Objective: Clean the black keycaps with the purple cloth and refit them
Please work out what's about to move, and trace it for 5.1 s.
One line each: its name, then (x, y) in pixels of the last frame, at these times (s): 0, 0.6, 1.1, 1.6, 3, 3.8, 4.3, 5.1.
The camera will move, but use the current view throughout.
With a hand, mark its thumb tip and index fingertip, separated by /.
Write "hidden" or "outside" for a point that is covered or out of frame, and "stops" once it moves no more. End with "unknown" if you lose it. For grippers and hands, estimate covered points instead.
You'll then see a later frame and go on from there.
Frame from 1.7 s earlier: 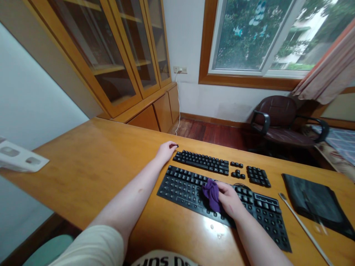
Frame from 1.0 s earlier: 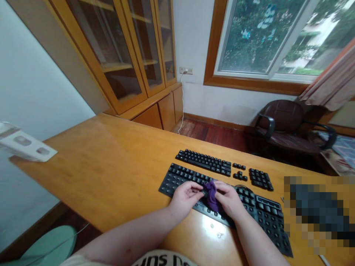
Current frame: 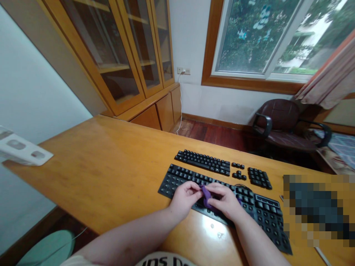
left hand: (204, 194)/(199, 192) (206, 195)/(199, 193) (207, 195)/(200, 193) (205, 192)/(203, 186) (207, 201)/(201, 188) (206, 201)/(204, 192) (201, 199)/(205, 197) (203, 193)/(206, 186)
right hand: (206, 200)/(201, 189) (206, 197)/(205, 197) (205, 198)/(202, 192) (209, 193)/(207, 194) (206, 202)/(202, 193) (208, 192)/(206, 196) (205, 197)/(202, 198) (208, 193)/(203, 193)

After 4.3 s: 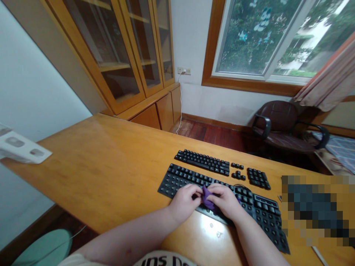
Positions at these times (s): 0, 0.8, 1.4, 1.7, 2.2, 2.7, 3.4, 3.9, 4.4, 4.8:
black keycap: (202, 195) (202, 189) (199, 185) (197, 184) (197, 185) (167, 167) (168, 171) stops
left hand: (200, 198)/(204, 196) (202, 192)/(206, 185) (198, 191)/(200, 177) (197, 189)/(197, 174) (196, 188)/(200, 181) (168, 170)/(171, 166) (167, 173)/(171, 170) (167, 173)/(170, 172) (167, 174)/(170, 174) (167, 175)/(171, 175)

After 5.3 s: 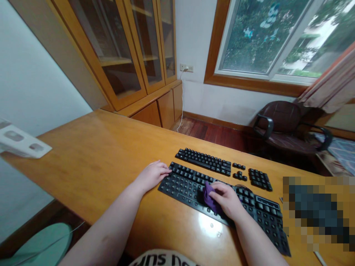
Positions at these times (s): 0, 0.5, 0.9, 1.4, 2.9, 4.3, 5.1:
black keycap: hidden hidden hidden hidden (181, 149) hidden (195, 170)
left hand: (168, 174)/(172, 174) (170, 176)/(172, 175) (172, 176)/(171, 177) (179, 156)/(179, 155) (179, 149)/(179, 148) (184, 149)/(185, 149) (195, 173)/(196, 168)

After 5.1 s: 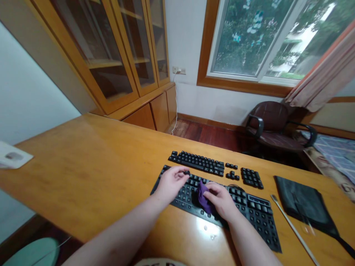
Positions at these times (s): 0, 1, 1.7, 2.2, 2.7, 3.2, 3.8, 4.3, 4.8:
black keycap: (187, 173) (198, 192) (200, 192) (198, 190) (198, 189) (198, 188) (199, 186) hidden hidden
left hand: (188, 175)/(188, 170) (199, 196)/(198, 191) (201, 195)/(201, 190) (198, 193)/(200, 188) (200, 194)/(201, 191) (199, 193)/(200, 182) (199, 193)/(199, 181) (198, 194)/(198, 191) (200, 197)/(201, 193)
right hand: (203, 192)/(201, 193) (202, 196)/(199, 189) (203, 191)/(203, 192) (202, 194)/(201, 187) (202, 194)/(202, 191) (202, 194)/(201, 184) (203, 193)/(202, 191) (202, 192)/(200, 186) (202, 193)/(201, 192)

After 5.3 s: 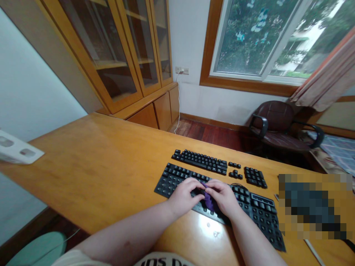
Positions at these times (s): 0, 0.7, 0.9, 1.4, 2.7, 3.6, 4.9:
black keycap: hidden (193, 177) (194, 177) (189, 175) (170, 175) (170, 175) hidden
left hand: (203, 197)/(205, 190) (193, 180)/(193, 171) (193, 180)/(196, 174) (191, 177)/(191, 172) (169, 178)/(173, 175) (169, 176)/(172, 176) (179, 181)/(173, 181)

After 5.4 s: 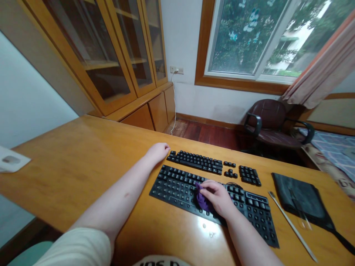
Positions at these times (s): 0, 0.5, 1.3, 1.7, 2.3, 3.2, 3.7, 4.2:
black keycap: hidden (179, 150) (185, 157) (196, 186) (201, 185) stops
left hand: (170, 149)/(170, 150) (179, 148)/(180, 147) (185, 158)/(187, 157) (201, 186)/(195, 184) (203, 187)/(200, 185) (201, 188)/(201, 180) (200, 187)/(201, 184) (201, 189)/(201, 187)
right hand: (200, 190)/(199, 189) (200, 190)/(198, 189) (201, 189)/(199, 188) (202, 189)/(199, 184) (203, 189)/(200, 187) (205, 184)/(203, 176) (204, 187)/(200, 184) (204, 187)/(201, 185)

